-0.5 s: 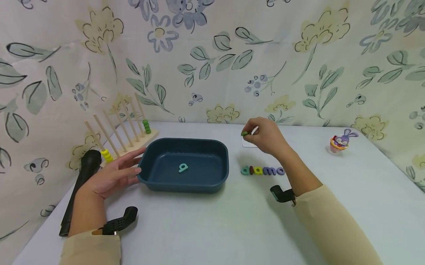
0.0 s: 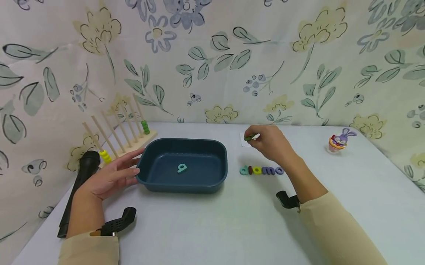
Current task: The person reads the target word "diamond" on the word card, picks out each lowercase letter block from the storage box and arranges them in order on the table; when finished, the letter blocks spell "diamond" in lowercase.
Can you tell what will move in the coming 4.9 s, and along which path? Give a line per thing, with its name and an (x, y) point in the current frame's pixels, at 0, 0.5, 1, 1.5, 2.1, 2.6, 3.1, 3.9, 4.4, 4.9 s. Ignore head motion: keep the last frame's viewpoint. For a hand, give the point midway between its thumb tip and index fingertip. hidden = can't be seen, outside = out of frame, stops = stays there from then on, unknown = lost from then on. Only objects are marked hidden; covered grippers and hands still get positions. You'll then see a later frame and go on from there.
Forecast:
green letter n block: (248, 138) (249, 144) (254, 146) (268, 145) (287, 152) (290, 168) stops
right hand: (247, 141) (249, 146) (255, 147) (267, 146) (286, 154) (289, 170) (288, 173) (288, 173) (290, 168) (283, 156)

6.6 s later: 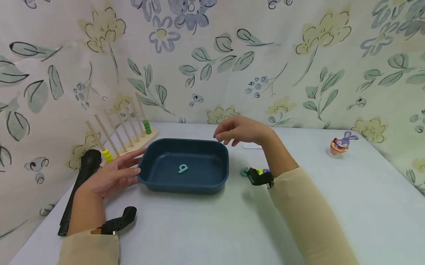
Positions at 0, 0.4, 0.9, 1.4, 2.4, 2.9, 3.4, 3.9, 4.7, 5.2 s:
teal letter d block: (183, 169) (183, 169) (183, 169) (183, 169) (180, 166) (181, 162) (181, 158) (189, 152) (202, 144) (217, 142)
right hand: (215, 138) (196, 136) (185, 148) (178, 163) (181, 167) (181, 163) (181, 161) (186, 153) (199, 146) (216, 144)

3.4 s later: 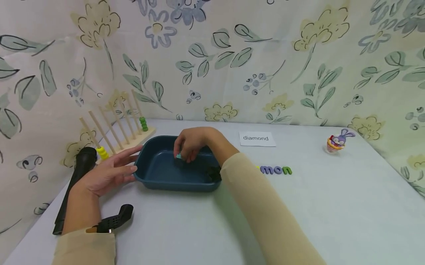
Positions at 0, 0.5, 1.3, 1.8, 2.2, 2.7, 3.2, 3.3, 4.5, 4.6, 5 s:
teal letter d block: (179, 156) (186, 149) (200, 142) (216, 140) (232, 138) (254, 140) (277, 144) (281, 146) (299, 167) stops
right hand: (178, 159) (183, 151) (197, 144) (213, 142) (229, 140) (253, 142) (275, 148) (279, 149) (300, 168) stops

